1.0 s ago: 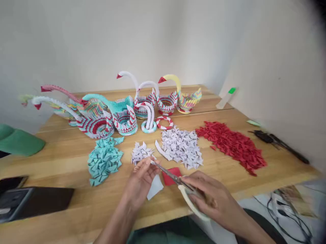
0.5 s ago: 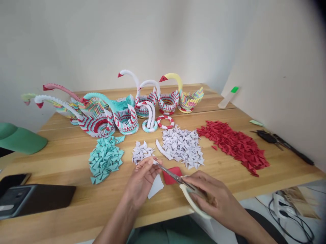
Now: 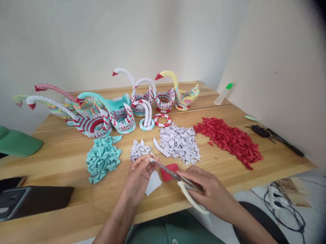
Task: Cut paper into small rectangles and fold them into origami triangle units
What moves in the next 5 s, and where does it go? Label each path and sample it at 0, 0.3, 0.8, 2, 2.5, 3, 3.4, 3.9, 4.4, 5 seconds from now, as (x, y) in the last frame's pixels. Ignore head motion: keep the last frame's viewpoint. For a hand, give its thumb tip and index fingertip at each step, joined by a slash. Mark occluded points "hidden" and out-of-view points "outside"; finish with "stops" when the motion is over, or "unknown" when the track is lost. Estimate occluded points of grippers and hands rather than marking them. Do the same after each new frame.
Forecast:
white-handled scissors: (185, 183) (185, 185) (184, 184) (184, 183) (180, 181) (180, 184) (180, 183) (178, 181) (182, 187) (223, 162)
small folded white paper triangle: (152, 159) (152, 161) (152, 160) (149, 159) (153, 161) (148, 160) (149, 160) (152, 160) (148, 158) (155, 165)
right hand: (187, 186)/(175, 174) (186, 187)/(173, 175) (187, 185)/(175, 173) (185, 185)/(172, 174) (184, 182)/(171, 171) (182, 186)/(170, 174) (182, 185)/(170, 173) (185, 182)/(171, 172) (185, 190)/(173, 178) (224, 164)/(220, 158)

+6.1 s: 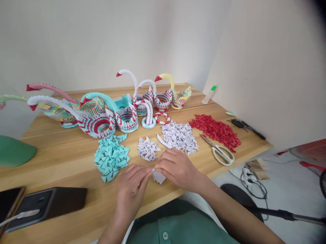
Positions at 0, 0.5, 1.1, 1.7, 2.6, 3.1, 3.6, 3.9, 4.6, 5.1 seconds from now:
small folded white paper triangle: (153, 169) (141, 161) (165, 174) (177, 183) (171, 169) hidden hidden hidden hidden hidden
white paper rectangle: (159, 177) (159, 177) (159, 177) (159, 177) (159, 177) (159, 177) (159, 174) (162, 173) (166, 170) (167, 166)
left hand: (153, 175)/(151, 173) (138, 161)/(139, 170) (160, 175)/(164, 177) (170, 184)/(174, 189) (168, 172)/(167, 182) (150, 170)/(152, 167) (152, 175)/(153, 172) (160, 177)/(159, 170) (162, 168)/(159, 176) (170, 176)/(164, 165)
right hand: (158, 166)/(158, 170) (158, 187)/(158, 186) (169, 174)/(170, 180) (183, 186)/(184, 190) (177, 168)/(176, 173) (165, 178)/(163, 177) (164, 179)/(168, 180) (168, 171)/(167, 175) (179, 164)/(173, 164) (176, 165)/(176, 168)

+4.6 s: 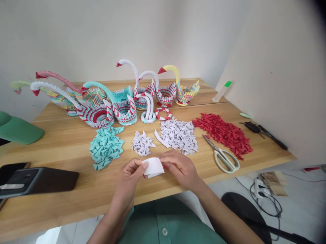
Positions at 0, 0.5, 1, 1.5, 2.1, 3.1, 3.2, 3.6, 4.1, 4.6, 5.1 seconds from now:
white paper rectangle: (153, 166) (157, 162) (157, 167) (156, 163) (157, 159) (160, 155) (161, 154) (162, 154) (161, 153) (165, 165) (166, 162)
left hand: (148, 163)/(144, 170) (155, 173)/(152, 160) (154, 166)/(153, 168) (153, 164)/(153, 168) (154, 161)/(153, 164) (156, 157)/(154, 164) (152, 155)/(151, 163) (149, 155)/(148, 162) (153, 155)/(151, 163) (158, 162)/(152, 170) (160, 166)/(157, 174)
right hand: (166, 162)/(159, 161) (163, 162)/(162, 165) (162, 164)/(159, 158) (161, 161)/(158, 157) (161, 160)/(158, 156) (161, 157)/(158, 154) (161, 156)/(159, 153) (157, 160)/(153, 151) (158, 159)/(155, 149) (166, 165)/(161, 167) (162, 161)/(164, 165)

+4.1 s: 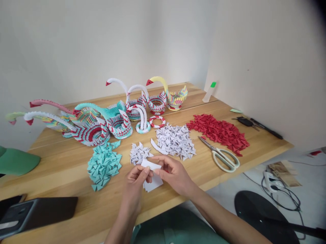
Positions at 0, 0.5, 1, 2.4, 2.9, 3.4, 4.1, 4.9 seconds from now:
white paper rectangle: (151, 165) (156, 176) (157, 173) (158, 172) (158, 176) (160, 173) (153, 167) (153, 167)
left hand: (149, 166)/(148, 175) (155, 173)/(151, 182) (157, 177)/(156, 186) (155, 175)/(158, 178) (159, 176)/(158, 187) (159, 176)/(161, 183) (153, 169)/(151, 165) (152, 170)/(155, 176)
right hand: (155, 170)/(151, 160) (163, 175)/(158, 178) (158, 172)/(161, 175) (158, 171)/(155, 170) (159, 170)/(161, 175) (158, 166)/(161, 172) (161, 168)/(156, 173) (159, 167)/(157, 169)

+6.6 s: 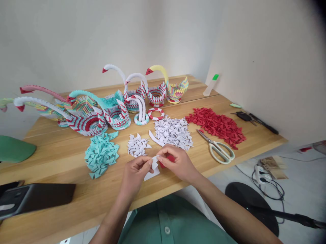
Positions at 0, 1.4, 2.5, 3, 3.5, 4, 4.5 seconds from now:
white paper rectangle: (155, 163) (155, 163) (153, 153) (152, 154) (154, 155) stops
left hand: (153, 161)/(154, 165) (153, 161)/(155, 164) (150, 155)/(149, 160) (151, 158)/(151, 163) (154, 159)/(153, 164) (152, 158)/(151, 165) (153, 159)/(153, 166)
right hand: (159, 156)/(158, 160) (157, 158)/(155, 162) (156, 154)/(160, 160) (156, 154)/(154, 153) (155, 154)/(158, 156) (158, 154)/(159, 156) (160, 159)/(158, 161)

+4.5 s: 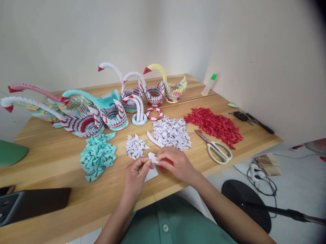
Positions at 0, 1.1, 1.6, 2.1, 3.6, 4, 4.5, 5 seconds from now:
right hand: (158, 161)/(157, 163) (154, 157)/(153, 154) (154, 156)/(155, 158) (155, 156)/(155, 152) (160, 150)/(156, 156) (159, 159)/(153, 163) (159, 157)/(160, 165) (159, 155)/(156, 160)

